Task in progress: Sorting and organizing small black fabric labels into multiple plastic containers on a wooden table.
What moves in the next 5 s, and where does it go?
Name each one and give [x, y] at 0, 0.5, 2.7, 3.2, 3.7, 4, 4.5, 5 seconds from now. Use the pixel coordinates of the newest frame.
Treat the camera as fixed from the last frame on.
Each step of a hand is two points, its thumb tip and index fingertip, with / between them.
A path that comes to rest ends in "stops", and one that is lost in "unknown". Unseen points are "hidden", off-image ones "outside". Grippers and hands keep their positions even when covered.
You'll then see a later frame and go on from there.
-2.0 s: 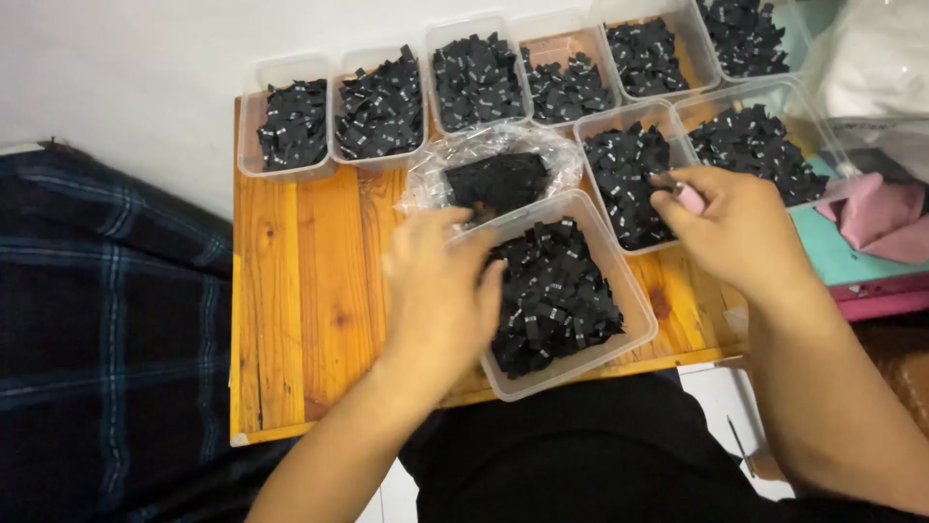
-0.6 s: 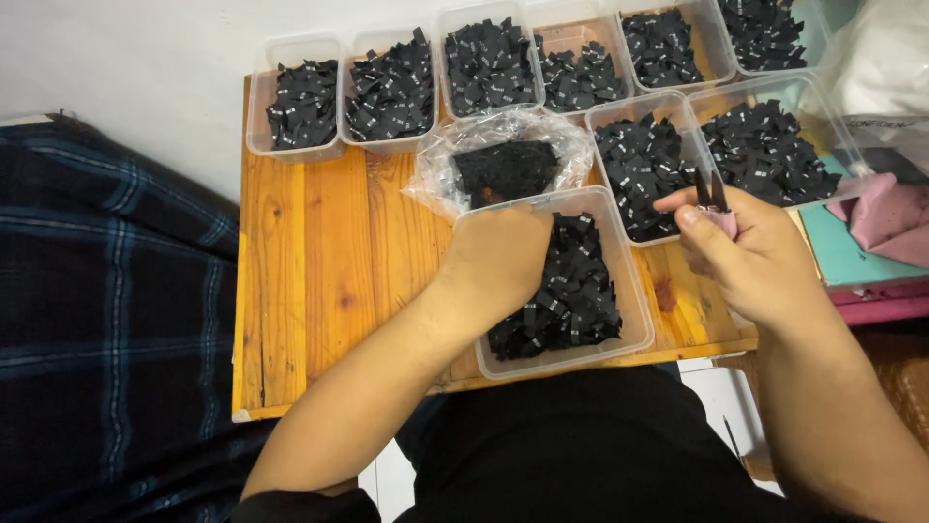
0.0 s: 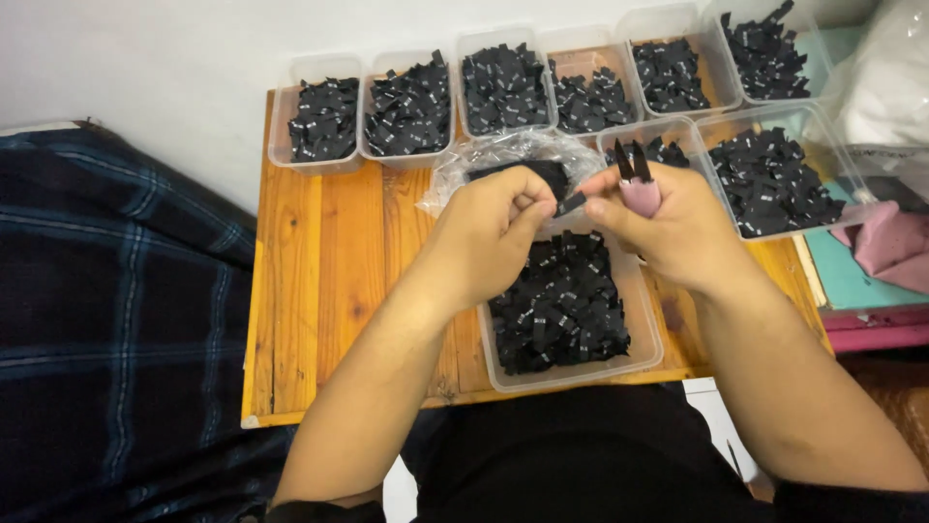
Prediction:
pink-handled thread snips: [639, 189] [596, 154] [734, 115] [681, 189] [668, 186] [664, 144] [564, 149] [563, 156]
small black fabric label: [570, 203] [549, 166] hidden hidden hidden hidden hidden hidden
small black fabric label: hidden hidden [546, 163] [552, 166] [551, 167] [546, 162] [526, 158] [525, 155]
left hand: [549, 209]/[552, 210] [542, 163]/[544, 153] [544, 172]/[545, 166] [548, 177]/[549, 168] [547, 176]/[548, 166] [541, 169]/[540, 163] [526, 168]/[524, 156] [519, 158]/[523, 149]
right hand: [588, 210]/[592, 193] [556, 163]/[561, 165] [675, 124]/[678, 128] [661, 209]/[661, 198] [651, 198]/[654, 200] [617, 156]/[638, 170] [566, 164]/[553, 167] [570, 166]/[554, 181]

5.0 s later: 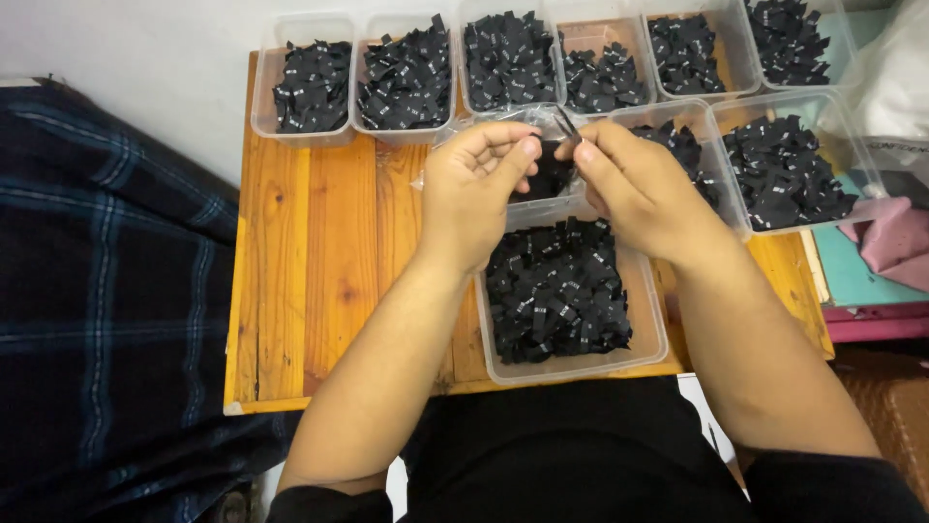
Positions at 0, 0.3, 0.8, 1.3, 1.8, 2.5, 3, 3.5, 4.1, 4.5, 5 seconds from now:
pink-handled thread snips: [578, 139] [576, 163] [572, 168] [575, 167] [610, 162] [621, 165] [635, 158] [636, 161] [650, 160] [732, 159] [863, 70]
small black fabric label: [537, 137] [533, 139] [536, 142] [538, 140] [530, 138] [559, 155] [570, 159] [573, 169] [578, 164] hidden hidden
left hand: [530, 140]/[534, 130] [522, 135]/[534, 133] [530, 140]/[537, 141] [531, 139]/[538, 137] [531, 144]/[529, 126] [550, 156]/[546, 142] [559, 164]/[557, 150] [561, 163]/[564, 157] [531, 144]/[545, 143] [581, 229]/[592, 229] [554, 257]/[538, 278]
right hand: [585, 151]/[566, 166] [576, 169]/[563, 176] [573, 167]/[557, 179] [575, 161]/[559, 179] [583, 174]/[578, 147] [573, 170]/[576, 153] [582, 160]/[588, 159] [585, 164]/[590, 160] [599, 163]/[603, 160] [685, 151]/[691, 150] [837, 76]/[829, 93]

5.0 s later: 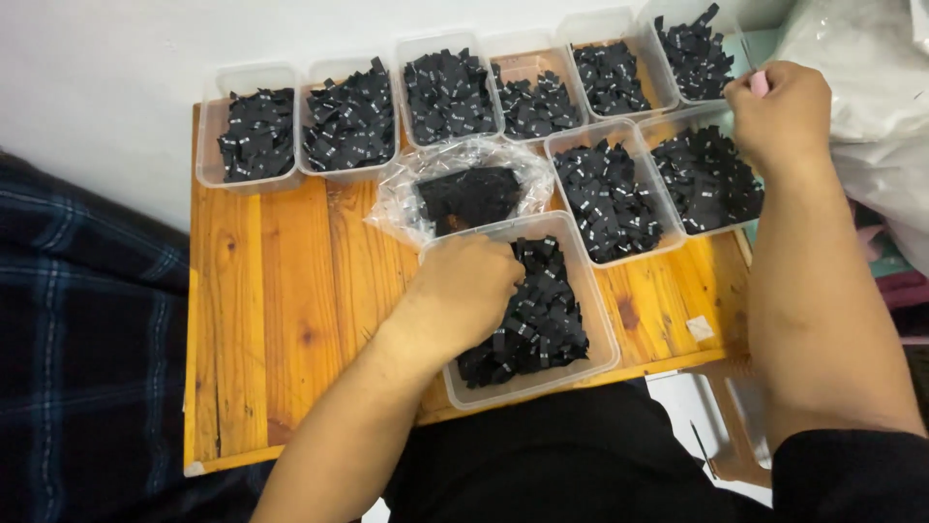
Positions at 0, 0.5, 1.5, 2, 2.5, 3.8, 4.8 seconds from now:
pink-handled thread snips: [759, 83] [710, 88] [587, 229] [573, 244] [596, 218] [587, 219] [532, 217]
small black fabric label: hidden hidden [524, 223] [525, 228] [525, 223] [529, 227] [490, 197]
left hand: [504, 278]/[492, 300] [499, 284]/[503, 288] [508, 229]/[504, 212] [514, 226]/[511, 213] [523, 229]/[517, 214] [522, 231]/[520, 218] [485, 204]/[489, 195]
right hand: [739, 90]/[735, 105] [669, 86]/[673, 69] [539, 233]/[543, 218] [540, 232]/[533, 215] [544, 221]/[550, 214] [539, 215]/[540, 214] [528, 216]/[519, 227]

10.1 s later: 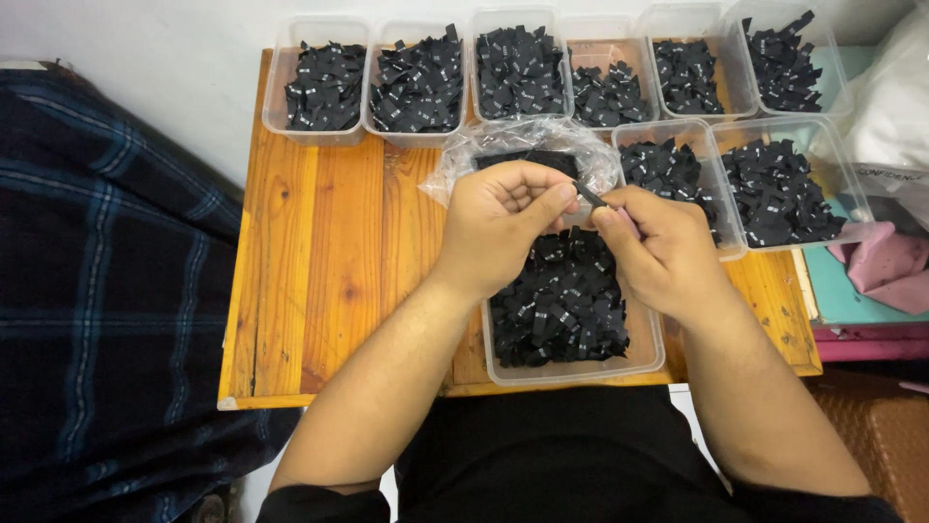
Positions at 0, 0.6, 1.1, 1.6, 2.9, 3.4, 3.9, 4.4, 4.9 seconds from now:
pink-handled thread snips: [611, 209] [611, 208] [611, 208] [614, 206] [637, 193] [635, 203] [621, 215] [637, 195] [672, 191]
small black fabric label: [575, 183] [573, 180] [574, 180] [574, 181] [546, 201] [537, 191] [448, 107] hidden hidden
left hand: [571, 186]/[574, 185] [570, 185]/[574, 180] [570, 183]/[574, 180] [570, 183]/[572, 180] [540, 171]/[564, 167] [511, 166]/[548, 147] [432, 112]/[425, 89] [401, 99]/[404, 88] [490, 137]/[501, 122]
right hand: [604, 201]/[592, 218] [607, 199]/[594, 217] [605, 197]/[593, 217] [610, 195]/[593, 215] [628, 190]/[631, 160] [611, 212]/[620, 176] [604, 237]/[612, 203] [619, 201]/[633, 171] [660, 188]/[672, 159]

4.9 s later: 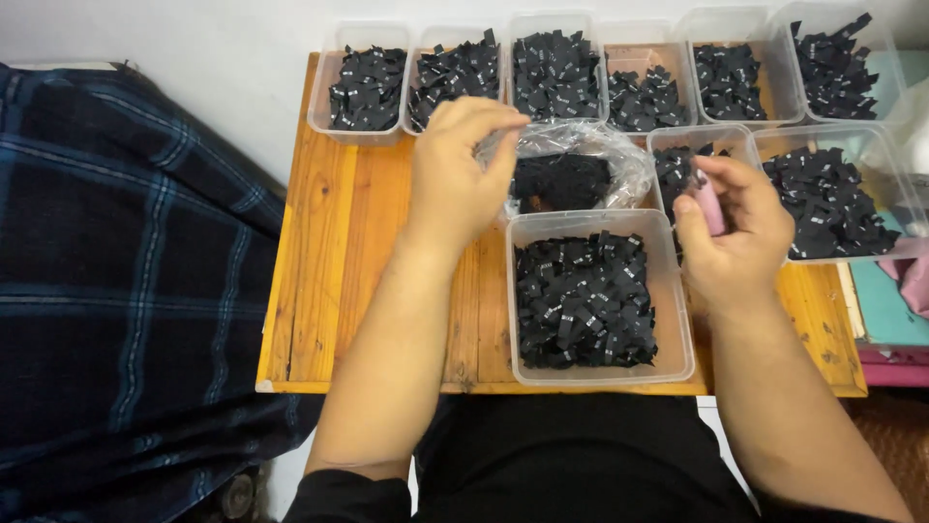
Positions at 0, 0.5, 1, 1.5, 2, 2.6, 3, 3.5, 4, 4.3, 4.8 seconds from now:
pink-handled thread snips: [705, 198] [731, 205] [729, 202] [663, 190] [641, 189] [660, 176] [659, 179] [660, 179] [645, 164] [613, 177] [609, 185]
small black fabric label: hidden hidden hidden [598, 217] [575, 207] [586, 176] [591, 181] [589, 186] [578, 171] [564, 163] [564, 164]
left hand: [521, 140]/[533, 126] [579, 281]/[579, 298] [602, 265]/[617, 248] [583, 222]/[591, 200] [568, 183]/[578, 197] [574, 186]/[571, 172] [581, 186]/[584, 172] [575, 184]/[589, 172] [564, 173]/[575, 167] [562, 169]/[566, 156] [560, 170]/[565, 161]
right hand: [692, 195]/[706, 165] [715, 197]/[736, 172] [705, 205]/[720, 170] [618, 220]/[614, 217] [595, 209]/[604, 206] [610, 186]/[607, 173] [605, 181]/[609, 184] [598, 181]/[609, 174] [651, 160]/[610, 167] [615, 181]/[597, 195] [603, 184]/[593, 195]

